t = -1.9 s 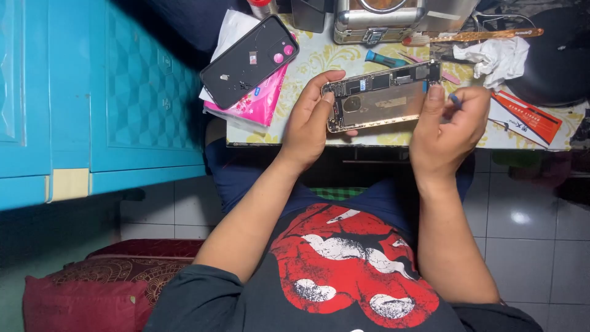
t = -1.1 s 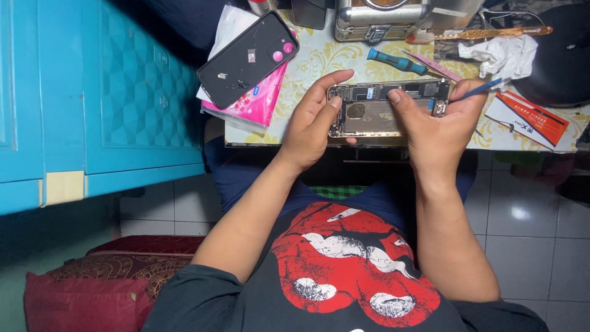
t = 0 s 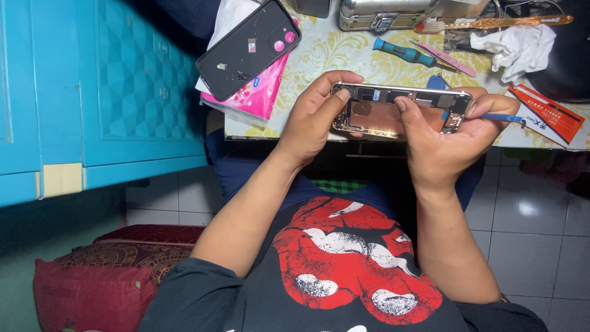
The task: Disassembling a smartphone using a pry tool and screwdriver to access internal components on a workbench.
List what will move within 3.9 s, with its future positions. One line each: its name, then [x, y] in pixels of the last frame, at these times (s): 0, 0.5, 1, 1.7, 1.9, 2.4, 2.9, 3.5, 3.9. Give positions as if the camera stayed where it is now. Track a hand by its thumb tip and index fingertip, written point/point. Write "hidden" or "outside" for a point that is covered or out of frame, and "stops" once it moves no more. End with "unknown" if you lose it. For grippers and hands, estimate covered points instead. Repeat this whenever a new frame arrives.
opened smartphone chassis: [400, 112] [400, 112] [401, 113] [399, 106] [393, 101] [392, 101] [389, 100] [364, 99] [370, 108]
blue plastic pry tool: [501, 118] [502, 121] [498, 121] [495, 112] [486, 105] [482, 98] [480, 96] [412, 109] [416, 103]
left hand: [348, 92]/[362, 81] [350, 91]/[361, 81] [350, 93]/[364, 78] [355, 78]/[368, 68] [353, 69]/[362, 53] [359, 69]/[366, 52] [346, 67]/[360, 52] [331, 69]/[335, 52] [340, 123]/[329, 86]
right hand: [402, 98]/[468, 115] [402, 98]/[468, 117] [404, 97]/[467, 115] [413, 92]/[464, 112] [409, 92]/[453, 108] [409, 92]/[454, 102] [408, 92]/[451, 99] [364, 135]/[413, 112] [373, 134]/[412, 108]

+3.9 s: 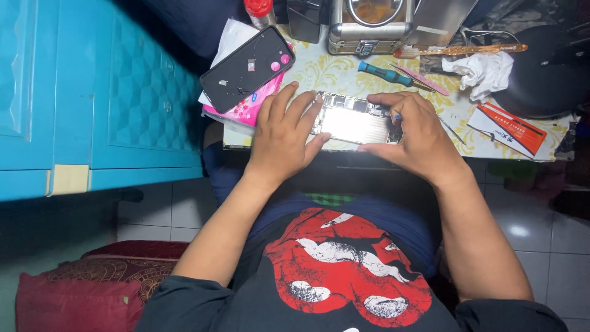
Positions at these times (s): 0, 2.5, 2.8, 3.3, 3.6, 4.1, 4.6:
blue plastic pry tool: [397, 118] [450, 98] stops
left hand: [330, 134]/[320, 101] [337, 125]/[320, 94] [338, 131]/[321, 100] [339, 126]/[321, 97] [340, 124]/[320, 97] [329, 130]/[311, 97] [211, 84]/[206, 74]
right hand: [360, 144]/[393, 122] [490, 210]/[487, 219] [397, 116]/[398, 117] [380, 112]/[384, 114] [373, 118]/[380, 107] [368, 119]/[379, 107] [374, 119]/[381, 106]

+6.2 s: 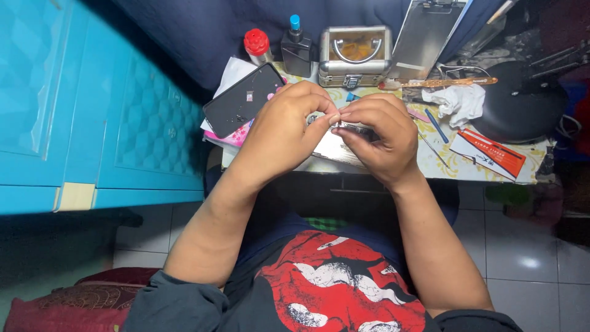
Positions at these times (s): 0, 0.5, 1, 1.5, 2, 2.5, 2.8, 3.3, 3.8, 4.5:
opened smartphone chassis: [339, 145] [339, 145] [339, 145] [341, 145] [327, 154] [327, 159] stops
tiny silver metal bracket: [338, 114] [343, 129] [341, 130] [357, 126] [343, 134] [327, 119] stops
left hand: [330, 117]/[333, 120] [344, 125]/[355, 129] [338, 130]/[352, 130] [334, 169]/[327, 160] [322, 161]/[312, 144] [318, 164]/[320, 127] [319, 166]/[322, 123] [319, 167]/[323, 121] stops
right hand: [334, 128]/[339, 120] [349, 129]/[350, 128] [346, 125]/[345, 126] [364, 124]/[363, 125] [350, 133]/[346, 130] [332, 119]/[332, 117] [334, 119]/[334, 118] [337, 124]/[334, 114] [379, 112]/[377, 108] [460, 147]/[461, 146]

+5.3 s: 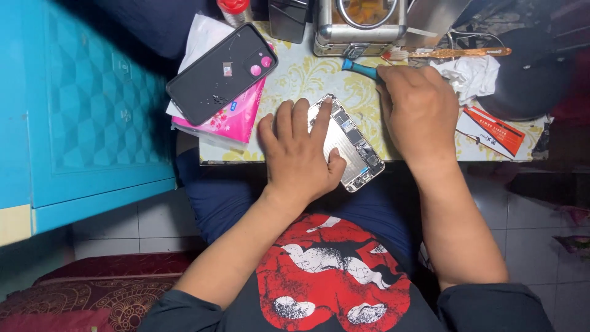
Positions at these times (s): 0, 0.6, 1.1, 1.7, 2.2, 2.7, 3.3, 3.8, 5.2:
teal precision screwdriver: [372, 72] [391, 63] [370, 70] [352, 73] [336, 82] [343, 76] [340, 76] [338, 75] [376, 67]
left hand: [335, 154]/[328, 100] [344, 153]/[326, 99] [345, 151]/[326, 99] [345, 150]/[327, 103] [346, 154]/[326, 99] [350, 153]/[324, 100] [344, 152]/[324, 101] stops
right hand: [382, 85]/[382, 71] [369, 79]/[417, 46] [348, 85]/[383, 52] [342, 84]/[358, 56] [321, 74]/[358, 50] [344, 82]/[357, 59] [335, 85]/[355, 51] [328, 87]/[371, 65] [383, 75]/[380, 58]

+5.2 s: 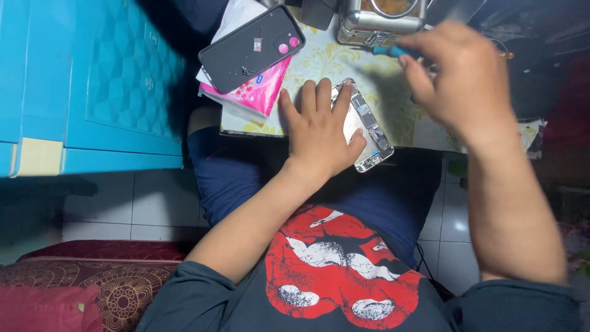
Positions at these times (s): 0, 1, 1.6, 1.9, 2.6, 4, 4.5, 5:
opened smartphone chassis: [361, 126] [367, 127] [340, 141] [339, 136] [329, 139] [333, 147] [334, 132] [342, 126]
teal precision screwdriver: [397, 53] [421, 72] [404, 68] [413, 71] [377, 102] [380, 100] [396, 103] [415, 67]
left hand: [361, 131]/[347, 80] [363, 106]/[342, 70] [341, 123]/[347, 84] [338, 123]/[344, 74] [332, 125]/[348, 67] [341, 131]/[362, 82] [327, 110]/[335, 66] [330, 81]/[326, 69]
right hand: [403, 59]/[402, 45] [355, 165]/[408, 121] [405, 76]/[411, 67] [415, 79]/[421, 68] [383, 102]/[381, 97] [382, 100]/[387, 97] [390, 104]/[395, 96] [352, 148]/[380, 106]

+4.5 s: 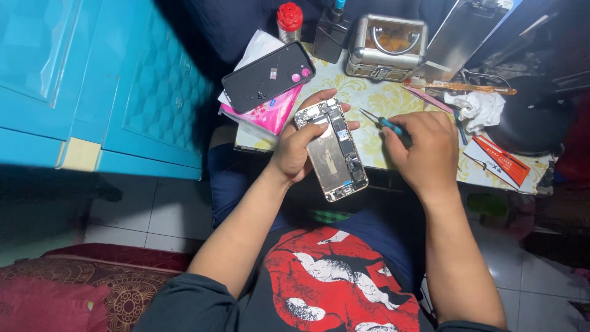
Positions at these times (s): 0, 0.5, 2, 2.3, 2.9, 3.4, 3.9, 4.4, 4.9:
opened smartphone chassis: [332, 150] [340, 145] [349, 132] [349, 129] [349, 129] [350, 129] [353, 129] [361, 126] [351, 121]
teal precision screwdriver: [394, 127] [412, 96] stops
tiny black phone component: hidden hidden hidden hidden hidden [258, 84] [273, 93] [332, 118] [341, 123]
left hand: [326, 129]/[336, 91] [331, 104]/[329, 94] [291, 125]/[279, 134] [246, 87]/[246, 85] [255, 93]/[255, 92] [251, 88]/[249, 86] [269, 97]/[268, 94] [325, 120]/[322, 119] [335, 126]/[332, 124]
right hand: [388, 128]/[392, 121] [347, 165]/[375, 128] [360, 154]/[366, 117] [362, 152]/[376, 113] [359, 154]/[373, 117] [362, 151]/[373, 117] [359, 155]/[375, 116] [361, 141]/[372, 113] [348, 123]/[346, 117]

